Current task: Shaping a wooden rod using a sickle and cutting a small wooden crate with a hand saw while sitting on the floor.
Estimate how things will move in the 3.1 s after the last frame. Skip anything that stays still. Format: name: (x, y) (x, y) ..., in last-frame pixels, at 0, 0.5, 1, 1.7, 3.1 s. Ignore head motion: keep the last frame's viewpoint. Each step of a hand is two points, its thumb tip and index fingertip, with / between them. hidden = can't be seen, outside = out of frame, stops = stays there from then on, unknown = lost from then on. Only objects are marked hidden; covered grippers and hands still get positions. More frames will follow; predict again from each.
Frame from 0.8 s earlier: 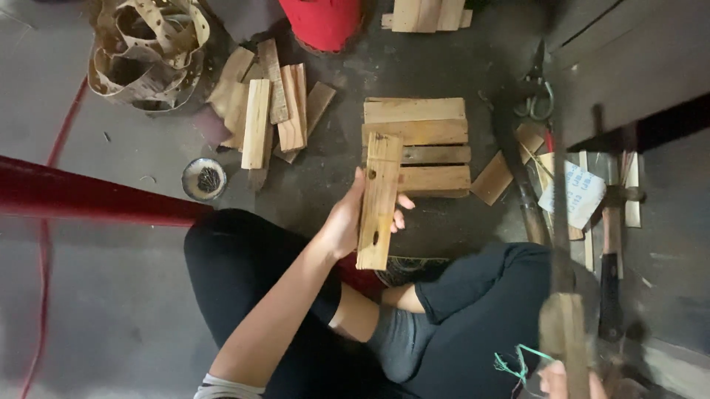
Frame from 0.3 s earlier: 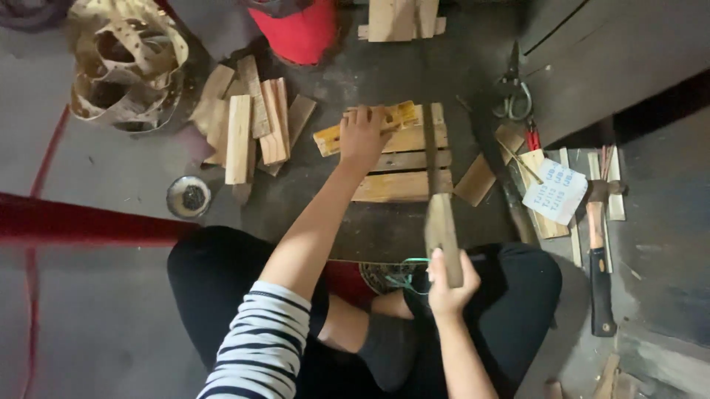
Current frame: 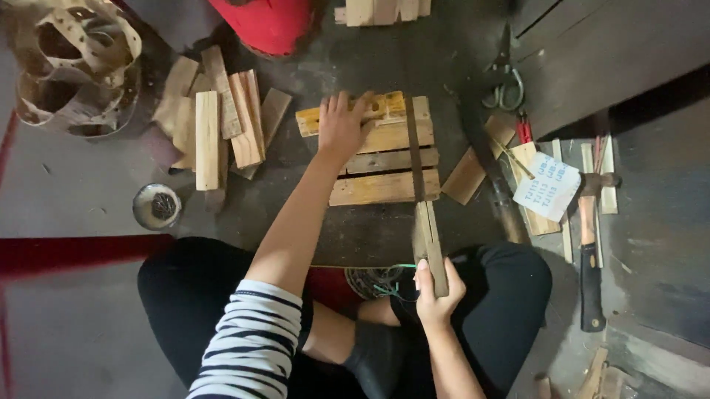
hand saw with wooden handle: (422, 197) (401, 195) (401, 196) (401, 196) (410, 203)
left hand: (371, 121)/(368, 92) (368, 117)/(354, 93) (368, 120)/(355, 99) stops
right hand: (424, 264)/(422, 276) (410, 268)/(411, 277) (408, 264)/(409, 274) (404, 255)/(404, 278) (415, 271)/(416, 296)

